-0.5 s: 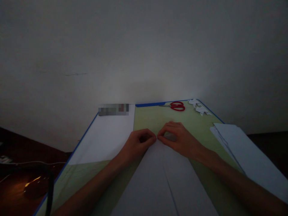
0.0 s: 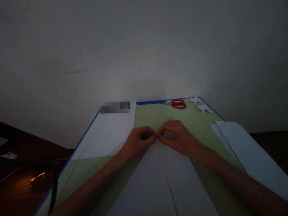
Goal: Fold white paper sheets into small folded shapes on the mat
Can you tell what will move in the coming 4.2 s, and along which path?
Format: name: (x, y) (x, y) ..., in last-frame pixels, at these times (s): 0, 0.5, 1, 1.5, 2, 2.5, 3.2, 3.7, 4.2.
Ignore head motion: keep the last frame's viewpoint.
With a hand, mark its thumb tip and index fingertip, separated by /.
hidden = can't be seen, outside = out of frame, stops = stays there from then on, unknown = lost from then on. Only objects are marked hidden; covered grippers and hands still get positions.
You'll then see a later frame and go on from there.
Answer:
white paper folded into a triangle: (147, 186) (147, 189) (148, 192) (150, 191) (151, 192) (149, 189) (151, 191) (156, 193) (159, 188)
white rectangular paper strip: (182, 178) (184, 181) (184, 181) (184, 178) (186, 179) (184, 174) (192, 184) stops
left hand: (156, 137)/(156, 139) (155, 140)/(158, 142) (155, 139)/(158, 141) (156, 137)/(158, 139) (156, 137)/(157, 139) (154, 132)/(155, 131) (160, 157)/(162, 139) (164, 162)/(167, 140) (168, 165)/(167, 138)
right hand: (159, 136)/(160, 138) (160, 139)/(161, 140) (160, 139)/(161, 140) (161, 136)/(161, 138) (160, 138)/(160, 139) (160, 134)/(159, 135) (168, 161)/(162, 136) stops

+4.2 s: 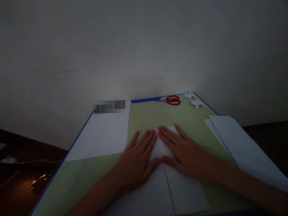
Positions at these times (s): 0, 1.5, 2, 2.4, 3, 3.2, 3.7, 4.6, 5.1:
white paper folded into a triangle: (151, 186) (149, 189) (149, 190) (148, 190) (150, 173) (151, 167) (153, 157) stops
white rectangular paper strip: (183, 179) (181, 182) (181, 182) (182, 182) (176, 162) (175, 159) (169, 151) stops
left hand: (160, 162)/(160, 136) (160, 161)/(159, 137) (160, 162)/(158, 137) (159, 162)/(159, 137) (151, 153)/(158, 137) (150, 153)/(158, 136) (148, 154)/(158, 135) (150, 156)/(158, 134) (149, 148)/(159, 135)
right hand: (163, 160)/(157, 133) (162, 162)/(158, 134) (161, 162)/(158, 134) (163, 162)/(158, 134) (170, 155)/(157, 134) (171, 154)/(157, 134) (173, 160)/(159, 133) (173, 162)/(160, 131) (172, 153)/(158, 132)

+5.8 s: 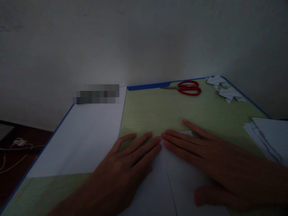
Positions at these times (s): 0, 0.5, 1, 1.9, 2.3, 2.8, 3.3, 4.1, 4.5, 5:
white paper folded into a triangle: (155, 192) (156, 192) (153, 196) outside outside outside outside outside outside outside
white rectangular paper strip: (187, 181) (189, 184) (192, 185) outside (197, 211) (199, 211) (200, 212) outside outside outside
left hand: (144, 165)/(165, 147) (146, 165)/(164, 148) (148, 164)/(163, 148) (146, 205)/(171, 187) (143, 201)/(169, 184) (142, 200)/(168, 183) (142, 198)/(169, 183) (145, 205)/(170, 193) (139, 204)/(168, 195) (145, 211)/(170, 192)
right hand: (193, 198)/(167, 145) (196, 208)/(168, 145) (203, 197)/(176, 148) outside/(172, 181) outside/(172, 175) outside/(174, 177) outside/(175, 177) outside/(179, 191) outside/(176, 191) outside/(177, 189)

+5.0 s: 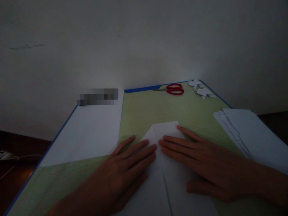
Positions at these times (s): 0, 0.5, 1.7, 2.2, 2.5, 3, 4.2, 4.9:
white paper folded into a triangle: (151, 183) (151, 181) (147, 188) (151, 188) (152, 186) (150, 185) (142, 179) (140, 174)
white rectangular paper strip: (180, 169) (180, 171) (180, 170) (181, 168) (181, 166) (180, 169) (178, 161) (176, 154)
left hand: (142, 174)/(159, 158) (142, 174)/(158, 157) (142, 174)/(160, 164) (145, 178)/(162, 162) (144, 177)/(161, 162) (144, 177)/(161, 162) (150, 193)/(164, 173) (147, 189)/(164, 166)
right hand: (187, 191)/(162, 152) (191, 204)/(164, 151) (187, 191)/(163, 162) (187, 197)/(162, 158) (193, 209)/(165, 158) outside/(165, 160) (192, 211)/(165, 169) (192, 213)/(164, 162)

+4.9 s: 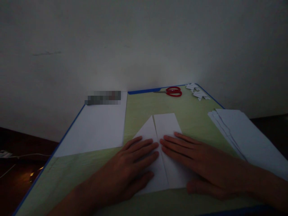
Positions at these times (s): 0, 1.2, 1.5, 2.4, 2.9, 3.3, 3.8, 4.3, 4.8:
white paper folded into a triangle: (143, 161) (142, 161) (140, 156) (140, 155) (140, 155) (140, 154) stops
white rectangular paper strip: (174, 145) (171, 144) (169, 139) (172, 139) (170, 139) (171, 138) (171, 137) (176, 138) (176, 139)
left hand: (149, 174)/(163, 155) (150, 174)/(163, 160) (147, 169)/(162, 161) (147, 169)/(161, 157) (146, 171)/(162, 163) (145, 170)/(163, 161) (143, 177)/(165, 169) (142, 174)/(165, 168) (145, 178)/(165, 173)
right hand: (187, 192)/(164, 151) (198, 213)/(167, 161) (191, 203)/(164, 154) (189, 215)/(165, 154) outside/(167, 161) outside/(169, 166) outside/(170, 165) outside/(170, 167) outside/(169, 167)

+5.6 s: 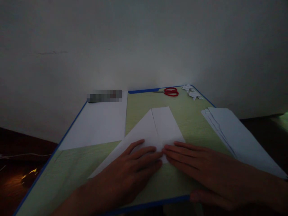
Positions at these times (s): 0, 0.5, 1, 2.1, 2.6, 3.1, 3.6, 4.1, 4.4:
white paper folded into a triangle: (140, 143) (140, 142) (140, 142) (139, 148) (139, 148) (139, 148) (139, 148) (136, 153) (136, 153)
white rectangular paper strip: (168, 131) (175, 133) (177, 129) outside (250, 142) (252, 146) (264, 150) stops
left hand: (147, 175)/(168, 166) (151, 176)/(168, 165) (150, 177)/(165, 168) (122, 167)/(129, 150) (122, 168)/(130, 153) (122, 166)/(130, 154) (122, 163)/(130, 153) (130, 103)/(134, 104) (142, 117)/(145, 116)
right hand: (192, 201)/(166, 161) (184, 210)/(166, 161) (189, 175)/(173, 152) (250, 110)/(234, 109) (227, 111)/(216, 106) (233, 121)/(219, 117) (207, 125)/(195, 118) (147, 118)/(145, 110) (148, 119)/(148, 113)

